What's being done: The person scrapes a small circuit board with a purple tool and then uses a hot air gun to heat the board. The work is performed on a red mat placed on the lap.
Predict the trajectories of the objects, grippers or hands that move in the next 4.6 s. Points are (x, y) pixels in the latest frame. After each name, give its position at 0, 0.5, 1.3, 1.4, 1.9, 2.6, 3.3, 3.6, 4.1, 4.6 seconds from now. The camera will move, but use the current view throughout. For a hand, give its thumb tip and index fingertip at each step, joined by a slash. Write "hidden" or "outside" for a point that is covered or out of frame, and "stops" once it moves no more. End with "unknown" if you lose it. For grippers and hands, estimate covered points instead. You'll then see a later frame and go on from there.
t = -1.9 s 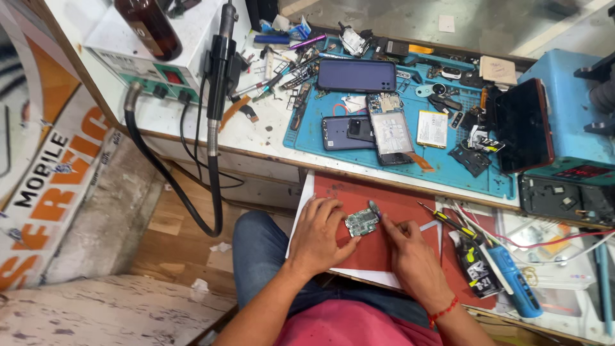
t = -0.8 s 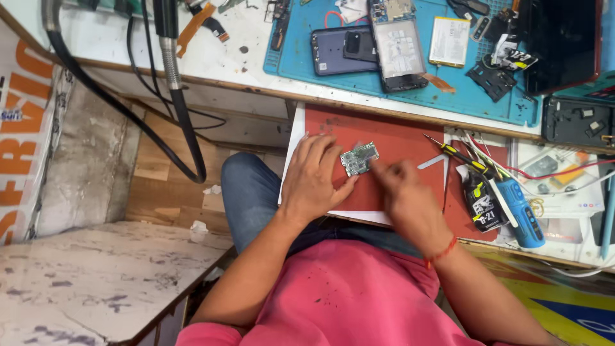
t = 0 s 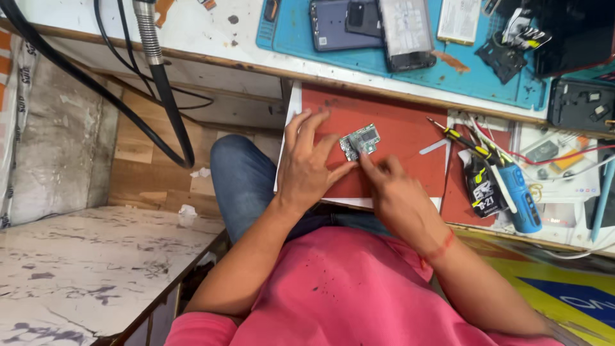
purple toothbrush: (360, 152) (359, 156) (358, 157) (372, 138) (369, 152) (372, 139) (375, 135) (370, 142) (357, 152) (351, 158)
right hand: (381, 190)/(363, 157) (385, 190)/(364, 161) (386, 188)/(362, 157) (394, 176)/(379, 145) (394, 182)/(374, 152) (392, 176)/(374, 145) (394, 172)/(380, 144) (392, 177)/(375, 146) (383, 183)/(359, 153) (374, 185)/(353, 157)

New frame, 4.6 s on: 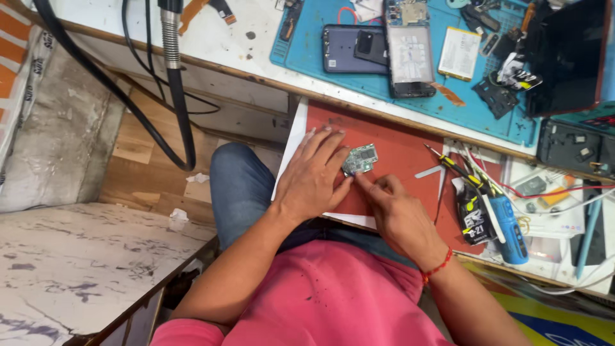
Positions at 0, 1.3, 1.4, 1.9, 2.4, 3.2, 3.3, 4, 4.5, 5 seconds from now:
purple toothbrush: (356, 172) (353, 153) (363, 174) (349, 158) (361, 170) (378, 162) (360, 172) (364, 166) (361, 167) (360, 176)
left hand: (349, 180)/(347, 148) (347, 181)/(341, 144) (348, 178)/(341, 139) (350, 181)/(344, 140) (354, 176)/(341, 152) (356, 177)/(343, 147) (352, 176)/(340, 147) (350, 178)/(336, 153) (351, 179)/(336, 155) (353, 178)/(339, 151)
right hand: (377, 200)/(358, 171) (378, 194)/(364, 165) (374, 203)/(360, 167) (368, 198)/(358, 168) (383, 195)/(365, 170) (387, 192)/(381, 164) (380, 204)/(366, 175) (388, 196)/(367, 168) (383, 198)/(364, 171) (389, 203)/(362, 170)

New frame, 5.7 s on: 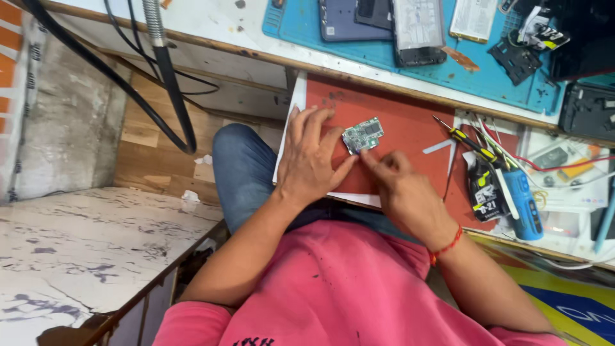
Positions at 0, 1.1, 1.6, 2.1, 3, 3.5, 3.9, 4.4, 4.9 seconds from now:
purple toothbrush: (360, 149) (367, 147) (372, 136) (376, 128) (363, 152) (376, 140) (360, 154) (361, 148) (365, 158)
right hand: (383, 177)/(363, 149) (395, 176)/(374, 149) (392, 168)/(375, 139) (396, 164)/(379, 136) (382, 180)/(361, 147) (400, 173)/(382, 143) (390, 181)/(363, 151) (390, 177)/(365, 150) (376, 183)/(362, 149)

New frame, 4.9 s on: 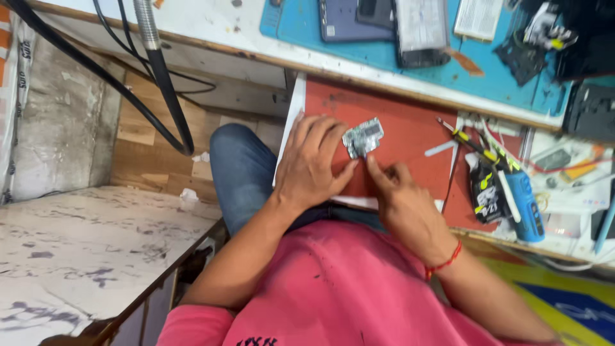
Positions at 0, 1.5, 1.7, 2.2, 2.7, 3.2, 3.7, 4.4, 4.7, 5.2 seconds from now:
purple toothbrush: (367, 154) (365, 144) (373, 140) (376, 145) (371, 139) (388, 138) (374, 146) (363, 145) (361, 145) (360, 139)
left hand: (354, 160)/(345, 119) (355, 155)/(343, 122) (353, 161)/(342, 130) (357, 162)/(339, 134) (358, 161)/(341, 134) (359, 160)/(341, 135) (357, 159)/(342, 133) (356, 155)/(342, 127) (354, 154)/(342, 126) (358, 155)/(345, 120)
right hand: (378, 180)/(364, 145) (392, 167)/(369, 135) (398, 173)/(377, 142) (401, 172)/(380, 140) (401, 172)/(379, 141) (400, 164)/(389, 135) (401, 170)/(380, 141) (396, 171)/(375, 139) (383, 169)/(363, 141) (384, 170)/(365, 141)

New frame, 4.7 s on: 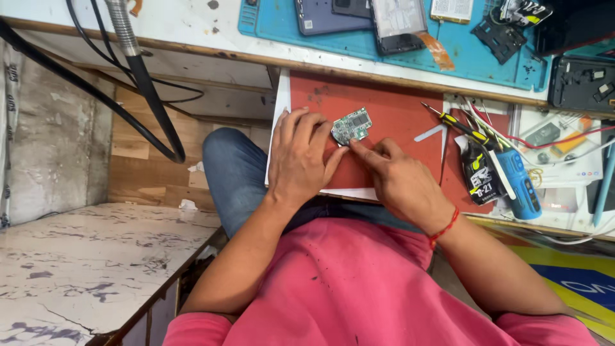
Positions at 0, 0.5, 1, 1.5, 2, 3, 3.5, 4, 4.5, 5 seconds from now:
purple toothbrush: (349, 140) (348, 134) (370, 126) (369, 123) (345, 139) (343, 137) (348, 129) (347, 130) (346, 144) (349, 143)
left hand: (343, 150)/(328, 123) (346, 150)/(330, 116) (249, 110)/(269, 92) (270, 115)/(280, 92) (340, 152)/(325, 119) (340, 153)/(327, 117) (337, 150)/(325, 121) (340, 151)/(328, 121) (342, 155)/(327, 126) (341, 155)/(328, 126)
right hand: (373, 162)/(351, 136) (375, 163)/(353, 136) (379, 145)/(374, 132) (376, 143)/(372, 131) (379, 167)/(348, 135) (369, 166)/(345, 135) (379, 159)/(354, 133) (381, 155)/(358, 127) (385, 164)/(357, 133) (383, 164)/(360, 132)

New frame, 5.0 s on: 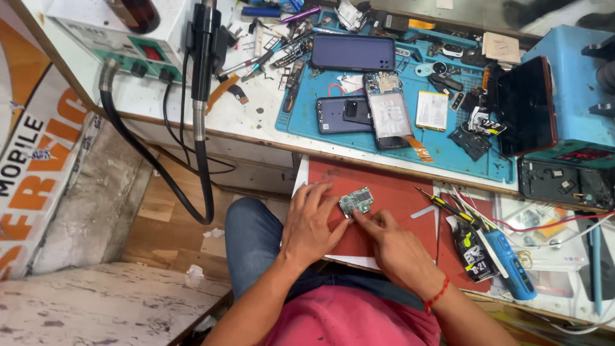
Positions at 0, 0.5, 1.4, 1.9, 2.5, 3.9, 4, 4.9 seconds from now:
purple toothbrush: (353, 211) (352, 208) (365, 206) (353, 189) (365, 196) (368, 183) (352, 203) (366, 190)
right hand: (382, 231)/(362, 202) (385, 230)/(362, 207) (384, 226)/(366, 201) (377, 222)/(359, 199) (383, 217)/(369, 195) (384, 217)/(365, 193) (381, 219)/(361, 196) (384, 228)/(363, 205)

